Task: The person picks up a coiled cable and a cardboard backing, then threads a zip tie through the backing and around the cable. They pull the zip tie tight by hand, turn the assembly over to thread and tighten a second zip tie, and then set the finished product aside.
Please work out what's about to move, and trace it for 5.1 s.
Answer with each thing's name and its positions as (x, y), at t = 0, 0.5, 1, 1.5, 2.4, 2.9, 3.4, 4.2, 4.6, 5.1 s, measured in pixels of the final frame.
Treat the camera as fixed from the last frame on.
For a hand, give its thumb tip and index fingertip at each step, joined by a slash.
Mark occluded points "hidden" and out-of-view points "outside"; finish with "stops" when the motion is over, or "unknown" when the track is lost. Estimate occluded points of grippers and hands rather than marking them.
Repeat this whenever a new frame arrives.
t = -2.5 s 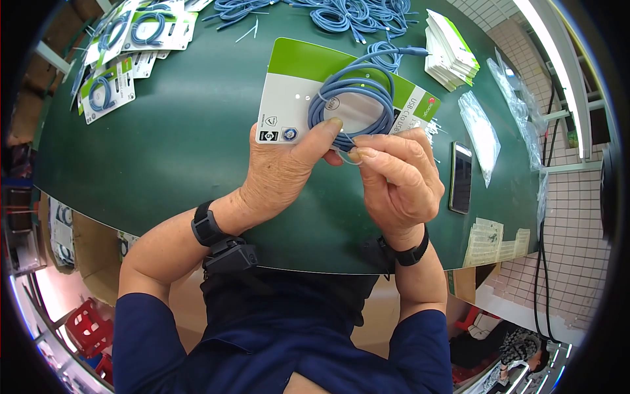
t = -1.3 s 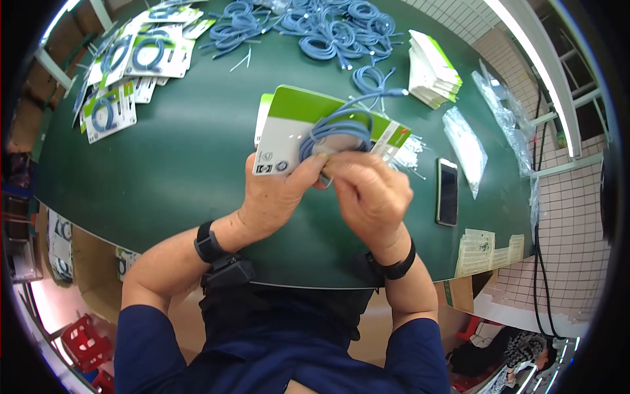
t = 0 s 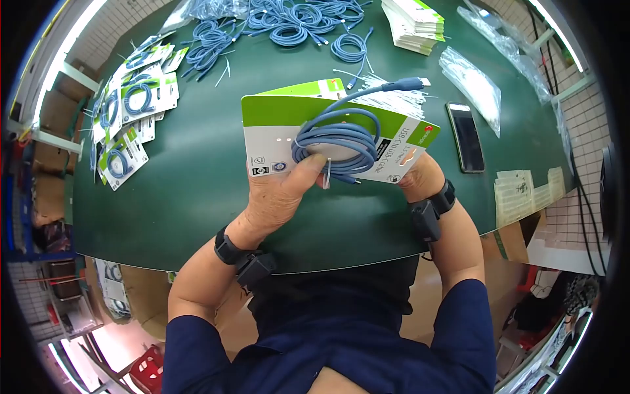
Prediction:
green and white cardboard backing: (337, 138) (337, 140) (338, 145) (311, 113) (316, 150) (318, 146) (323, 149) (317, 154) (331, 160) (336, 162)
coiled blue cable: (337, 146) (336, 147) (324, 145) (296, 116) (313, 147) (320, 145) (326, 150) (315, 157) (326, 162) (330, 167)
white zip tie: (327, 172) (330, 167) (316, 153) (303, 141) hidden hidden hidden hidden (320, 139) (325, 140)
left hand: (321, 158)/(314, 130) (321, 153)/(317, 124) (317, 159)/(315, 136) (296, 134)/(285, 108) (304, 150)/(312, 114) (302, 147)/(316, 116) (306, 151)/(310, 143) (298, 154)/(302, 143) (303, 163)/(310, 153) (308, 170)/(314, 158)
right hand: (362, 124)/(332, 118) (349, 143)/(335, 116) (343, 115)/(338, 121) (360, 104)/(357, 91) (337, 132)/(335, 114) (341, 143)/(342, 127) (346, 146)/(349, 129) (341, 147)/(338, 135) (377, 106)/(376, 97) (375, 113)/(377, 109)

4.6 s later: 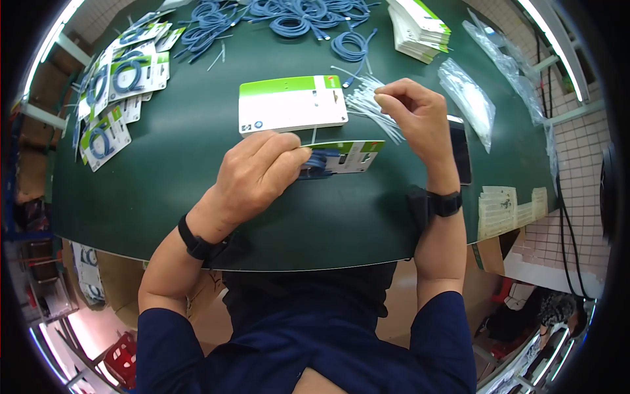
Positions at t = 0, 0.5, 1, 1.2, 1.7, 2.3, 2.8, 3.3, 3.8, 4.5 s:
green and white cardboard backing: (323, 160) (327, 163) (328, 160) (336, 165) (345, 182) (342, 181) stops
coiled blue cable: (317, 162) (321, 167) (322, 165) (329, 169) (339, 185) stops
white zip tie: (314, 137) (318, 139) (319, 138) (327, 140) (339, 155) (334, 154) (335, 158) (336, 158) (334, 161) hidden
white zip tie: hidden hidden hidden (389, 101) (384, 107) (351, 125) (340, 129) (333, 133) (328, 145) (332, 166)
left hand: (293, 160)/(302, 150) (297, 168)/(306, 156) (298, 166)/(306, 155) (303, 168)/(312, 158) (314, 180)/(324, 172) stops
right hand: (375, 110)/(375, 100) (370, 115)/(372, 111) (377, 109)/(380, 108) (385, 99)/(388, 98) (386, 85)/(381, 97) (353, 105)/(352, 116) (341, 113)/(339, 117) (332, 123)/(330, 126) (327, 129)/(326, 133) (336, 137)/(332, 143)

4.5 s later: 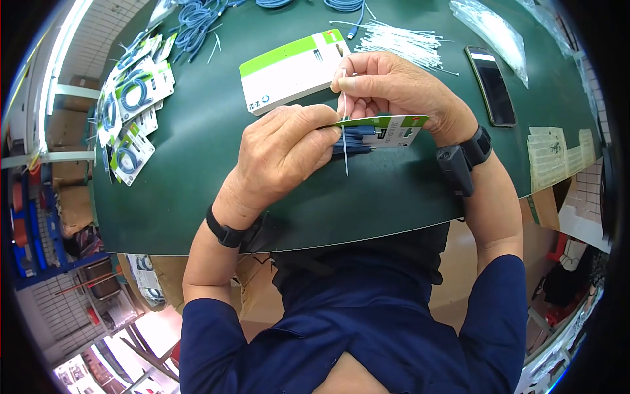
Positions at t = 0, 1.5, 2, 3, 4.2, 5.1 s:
green and white cardboard backing: (356, 134) (335, 143) (333, 144) (339, 147) (331, 145) (316, 141)
coiled blue cable: (351, 140) (326, 143) (325, 142) (331, 146) (322, 146) (307, 144)
white zip tie: hidden (346, 164) (346, 161) (351, 166) (344, 165) (328, 164)
white zip tie: (345, 123) (321, 90) (308, 98) (307, 98) (339, 136) (306, 118)
left hand: (327, 139)/(330, 131) (316, 128)/(315, 116) (313, 126)/(312, 114) (321, 132)/(321, 118) (313, 129)/(325, 111) (295, 126)/(306, 110)
right hand: (340, 91)/(339, 98) (324, 105)/(323, 94) (313, 99)/(316, 93) (305, 92)/(307, 89) (338, 131)/(314, 126) (318, 126)/(312, 127)

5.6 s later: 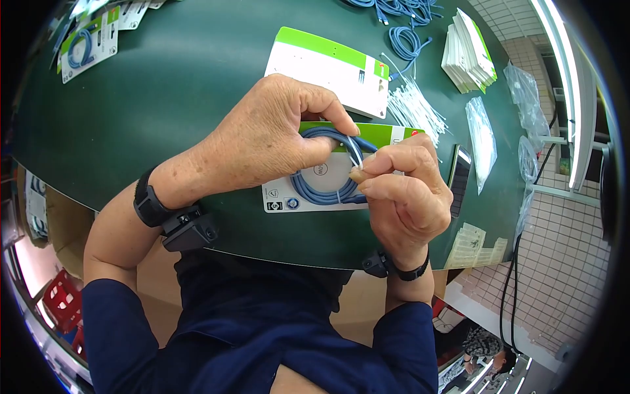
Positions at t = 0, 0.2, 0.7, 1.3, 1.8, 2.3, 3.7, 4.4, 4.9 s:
green and white cardboard backing: (337, 167) (335, 169) (333, 167) (334, 166) (333, 167) (338, 177) (362, 207) (377, 203) (380, 96)
coiled blue cable: (327, 165) (326, 167) (324, 165) (323, 164) (323, 165) (328, 173) (343, 199) (371, 206) (348, 116)
white zip tie: (339, 197) (338, 198) (336, 196) (335, 195) (336, 196) (339, 204) (338, 212) (332, 174) (326, 142)
white zip tie: (355, 152) (360, 152) (355, 149) (351, 148) (350, 146) (350, 154) (355, 160) (358, 156) (325, 79)
left hand: (323, 142)/(346, 136) (323, 142)/(345, 136) (321, 142)/(343, 135) (321, 141)/(342, 135) (322, 141)/(343, 135) (331, 148)/(350, 144) (322, 184)/(373, 185) (341, 202)/(375, 195) (347, 98)/(356, 46)
right hand: (361, 173)/(365, 184) (359, 171)/(372, 183) (350, 169)/(364, 178) (346, 172)/(359, 179) (346, 162)/(355, 164) (359, 163)/(358, 145) (375, 152)/(378, 154) (374, 152)/(376, 154) (431, 112)/(420, 99)

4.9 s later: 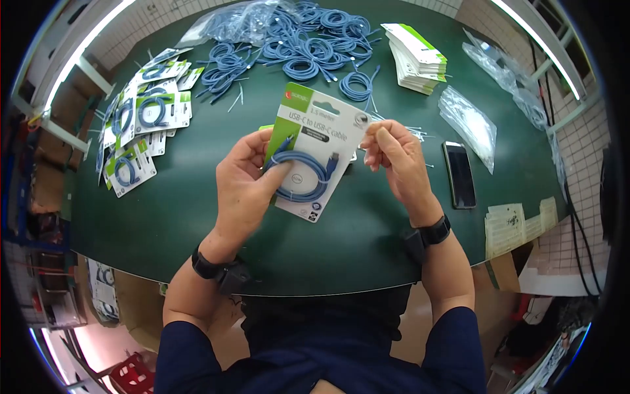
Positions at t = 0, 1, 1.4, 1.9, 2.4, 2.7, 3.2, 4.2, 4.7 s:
green and white cardboard backing: (313, 153) (329, 167) (333, 219) (324, 167) (332, 150) (318, 158) (321, 196) (318, 175) (311, 169)
coiled blue cable: (298, 175) (315, 182) (315, 185) (314, 189) (322, 173) (308, 165) (319, 198) (316, 181) (307, 179)
white zip tie: (291, 196) (302, 177) (307, 167) (310, 212) (318, 196) (327, 179) (324, 177) (318, 172) (310, 168)
white zip tie: (275, 161) (289, 178) (378, 186) (289, 174) (302, 157) (310, 145) hidden hidden hidden
left hand: (292, 165)/(283, 131) (304, 182)/(291, 160) (307, 203)/(288, 194) (304, 180)/(300, 163) (316, 185)/(318, 164) (301, 180)/(281, 132) (317, 194)/(299, 134) (314, 182)/(301, 169) (312, 177)/(301, 162)
right hand: (369, 137)/(359, 133) (334, 190)/(332, 169) (337, 220)/(339, 199) (331, 183)/(324, 175) (343, 164)/(336, 154) (391, 132)/(398, 100) (333, 205)/(332, 174) (332, 180)/(336, 160) (305, 200)/(304, 177)

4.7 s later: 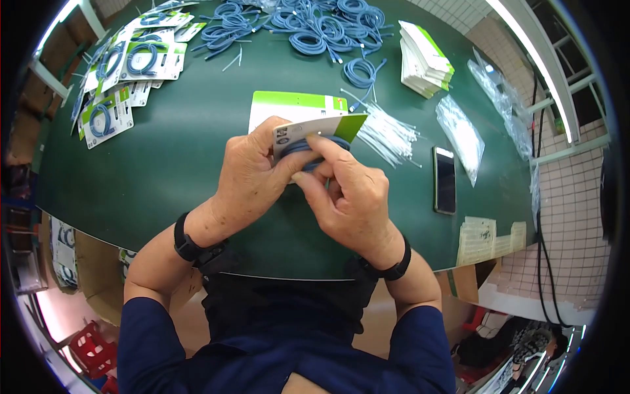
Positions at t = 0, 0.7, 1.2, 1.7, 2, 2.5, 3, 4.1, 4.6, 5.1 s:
green and white cardboard backing: (313, 143) (307, 146) (316, 151) (301, 112) (298, 79) (290, 98) (298, 99) (302, 120) stops
coiled blue cable: (307, 153) (311, 149) (316, 156) (300, 123) (304, 88) (301, 99) hidden hidden hidden hidden
white zip tie: (311, 141) (299, 133) (307, 142) (264, 118) (283, 105) (268, 72) hidden (330, 86) (330, 93) (332, 94)
white zip tie: hidden (334, 158) (339, 163) (328, 126) (321, 101) (306, 59) (305, 48) (271, 67) (275, 68) (278, 67)
white zip tie: hidden hidden hidden hidden hidden hidden (386, 124) (398, 139) (375, 168) (364, 176)
left hand: (311, 152)/(303, 133) (298, 140)/(301, 120) (308, 153)/(313, 135) (267, 125)/(275, 97) (255, 80)/(272, 60) (262, 108)/(281, 86) (301, 130)/(287, 106) (310, 149)/(298, 134) (313, 154)/(297, 140) (313, 155)/(296, 142)
right hand: (301, 174)/(307, 149) (375, 144)/(380, 141) (373, 144)/(381, 143) (364, 149)/(370, 148) (361, 142)/(367, 142) (369, 144)/(377, 143) (381, 125)/(381, 125) (400, 139)/(403, 131) (373, 179)/(388, 169) (355, 179)/(366, 171)

